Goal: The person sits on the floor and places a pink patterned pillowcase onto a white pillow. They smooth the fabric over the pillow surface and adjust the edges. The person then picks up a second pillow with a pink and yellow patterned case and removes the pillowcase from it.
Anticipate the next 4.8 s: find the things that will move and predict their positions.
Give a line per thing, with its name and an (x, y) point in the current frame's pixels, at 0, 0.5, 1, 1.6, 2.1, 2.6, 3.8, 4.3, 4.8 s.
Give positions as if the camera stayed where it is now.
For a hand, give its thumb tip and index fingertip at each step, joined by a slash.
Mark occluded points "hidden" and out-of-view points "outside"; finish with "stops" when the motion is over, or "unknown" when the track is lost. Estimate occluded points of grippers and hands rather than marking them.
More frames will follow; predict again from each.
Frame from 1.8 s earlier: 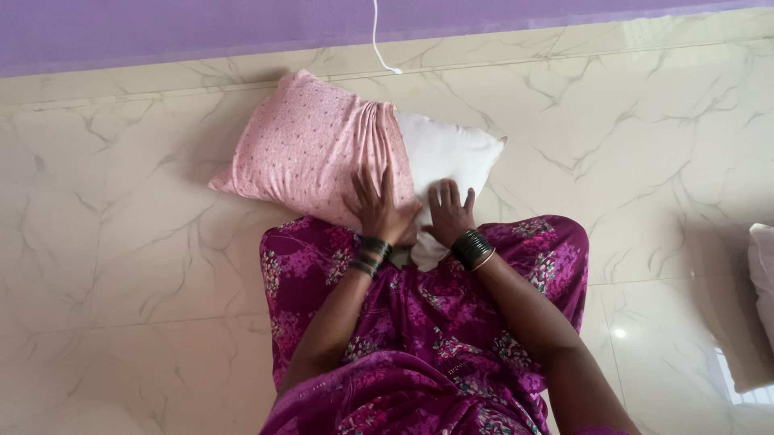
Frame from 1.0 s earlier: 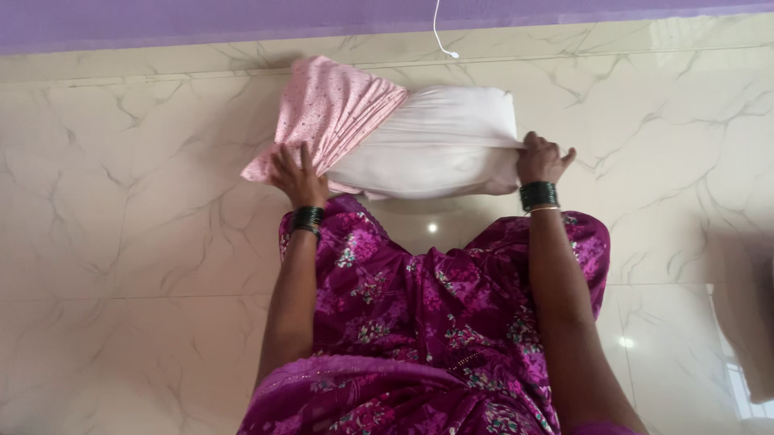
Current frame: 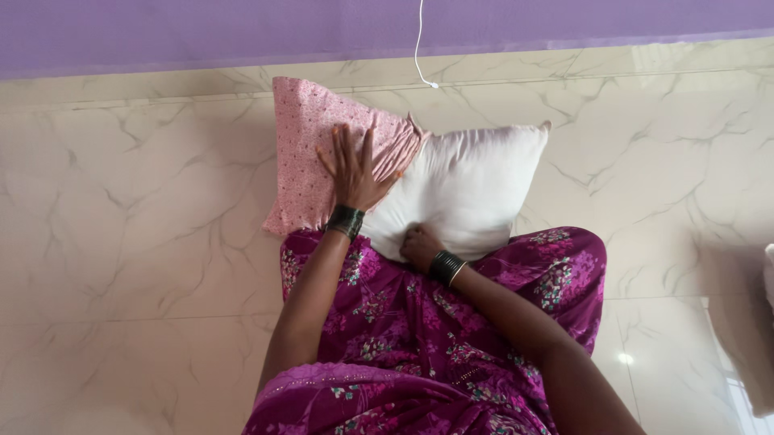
pink dotted pillowcase: (327, 151) (295, 154) (347, 144) (358, 139) (362, 140) (271, 169) (407, 174) (421, 184) (422, 186)
white pillow: (441, 191) (418, 184) (438, 154) (447, 175) (433, 197) (425, 208) (421, 161) stops
left hand: (399, 174)/(367, 129) (332, 146)/(317, 124) (374, 204)/(312, 185) (357, 197)/(312, 169) (313, 184)/(311, 181) (228, 185)/(216, 182) (422, 241)/(432, 220) (399, 236)/(398, 208) (339, 232)/(334, 210)
right hand: (406, 262)/(412, 258) (401, 249)/(398, 243) (450, 182)/(452, 179) (443, 218)/(449, 210) (477, 223)/(481, 212) (504, 214)/(506, 206) (462, 204)/(461, 185) (524, 179)/(522, 176) (539, 186)/(539, 181)

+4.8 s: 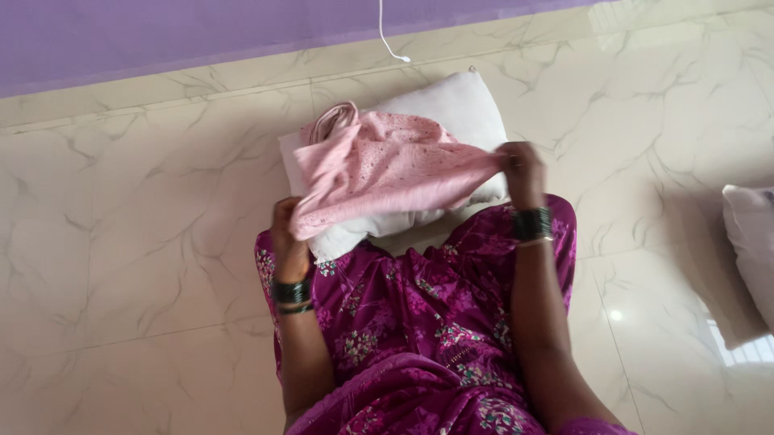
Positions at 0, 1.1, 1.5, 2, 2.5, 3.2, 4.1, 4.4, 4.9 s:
pink dotted pillowcase: (387, 167) (388, 150) (386, 145) (385, 138) (388, 132) (367, 138) (379, 136) (359, 65) (393, 185)
left hand: (309, 223)/(301, 202) (367, 209)/(352, 168) (284, 203)/(277, 199) (305, 204)/(298, 199) (220, 165)/(211, 162) (230, 258)/(237, 254) (288, 213)/(287, 210) (207, 94)/(204, 80) (288, 300)/(291, 280)
right hand: (501, 153)/(500, 148) (464, 146)/(474, 127) (468, 155)/(479, 161) (515, 151)/(512, 147) (568, 89)/(569, 82) (539, 154)/(534, 152) (514, 132)/(514, 128) outside (551, 213)/(545, 207)

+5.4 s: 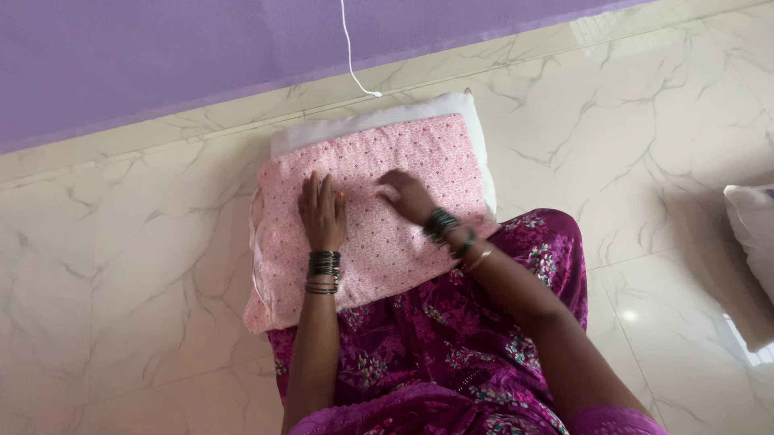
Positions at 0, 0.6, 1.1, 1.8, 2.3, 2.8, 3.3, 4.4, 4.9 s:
pink dotted pillowcase: (369, 217) (369, 221) (372, 220) (374, 149) (370, 171) (369, 173) (373, 169) (417, 177) (424, 180)
left hand: (342, 195)/(327, 175) (318, 203)/(291, 192) (301, 195)/(292, 187) (258, 91)/(247, 79) (343, 187)/(325, 162) (343, 186)/(325, 167) (345, 194)/(330, 173) (305, 258)/(315, 255) (327, 266)/(344, 259)
right hand: (377, 195)/(377, 185) (461, 142)/(480, 132) (468, 147)/(480, 142) (476, 63)/(463, 57) (334, 196)/(332, 166) (419, 160)/(435, 137) (459, 166)/(485, 164) (613, 189)/(615, 177) (605, 191)/(606, 180)

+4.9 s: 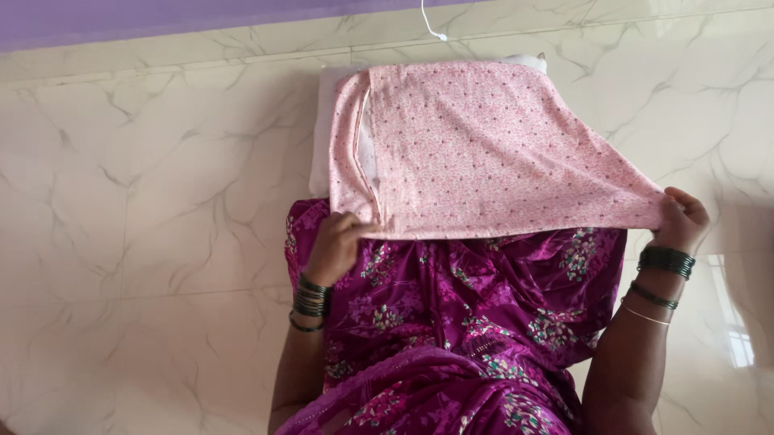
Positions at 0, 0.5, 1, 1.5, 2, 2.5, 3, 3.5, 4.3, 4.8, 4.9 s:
pink dotted pillowcase: (472, 157) (438, 152) (427, 135) (426, 135) (432, 144) (442, 168) (464, 171) (459, 139) (426, 133) stops
left hand: (358, 231)/(376, 226) (392, 208)/(395, 202) (412, 211)/(412, 209) (418, 216)/(418, 211) (410, 209)/(414, 199) (376, 159)/(379, 153) (369, 144)/(372, 132) (326, 63)/(321, 55) (324, 180)/(334, 181) (343, 198)/(347, 197) (337, 192)/(336, 189)
right hand: (667, 199)/(671, 188) (499, 151)/(504, 141) (423, 204)/(421, 194) (425, 209)/(424, 199) (439, 233)/(432, 228) (495, 267)/(487, 263) (592, 236)/(591, 226) (634, 61)/(641, 55) (519, 177)/(516, 174) (526, 182)/(528, 181) (526, 181)/(529, 179)

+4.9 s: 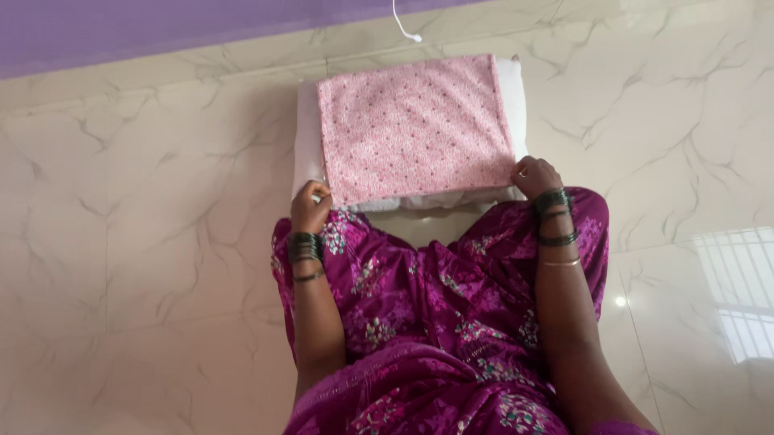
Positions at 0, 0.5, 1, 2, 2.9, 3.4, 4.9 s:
pink dotted pillowcase: (416, 129) (425, 134) (411, 142) (425, 148) (436, 151) stops
left hand: (327, 195)/(325, 192) (384, 174)/(369, 146) (376, 174)/(362, 152) (370, 166)/(352, 143) (327, 156)/(341, 161) (336, 153)/(338, 168) (347, 160)/(339, 164)
right hand: (515, 172)/(518, 169) (351, 180)/(352, 152) (489, 115)/(509, 101) (369, 166)/(375, 132) (392, 137)/(406, 106) (370, 158)/(373, 128) (394, 168)/(401, 130)

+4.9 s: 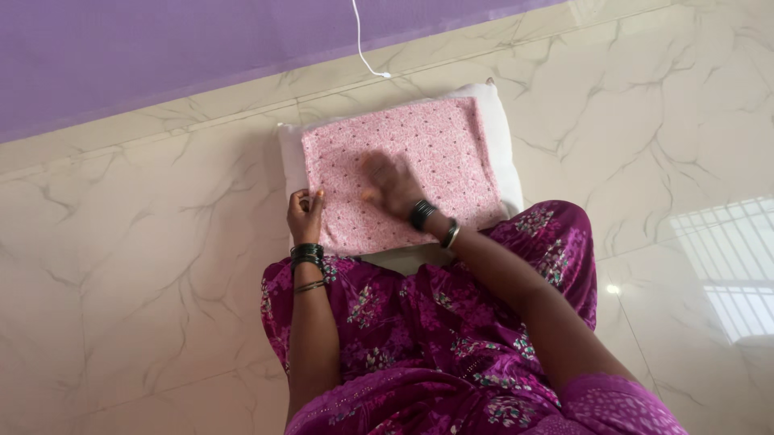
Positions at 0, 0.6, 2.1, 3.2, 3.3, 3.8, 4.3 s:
pink dotted pillowcase: (402, 175) (395, 173) (397, 177) (406, 165) (407, 167) (402, 163) (407, 157)
left hand: (320, 193)/(312, 197) (311, 188)/(313, 195) (310, 190)/(305, 192) (331, 207)/(333, 178) (333, 208)/(333, 178) (337, 212)/(330, 178) (340, 205)/(329, 215)
right hand: (367, 196)/(369, 158) (432, 138)/(449, 113) (463, 131)/(472, 110) (447, 132)/(465, 110) (450, 137)/(468, 115) (459, 218)/(448, 158) (482, 160)/(494, 167)

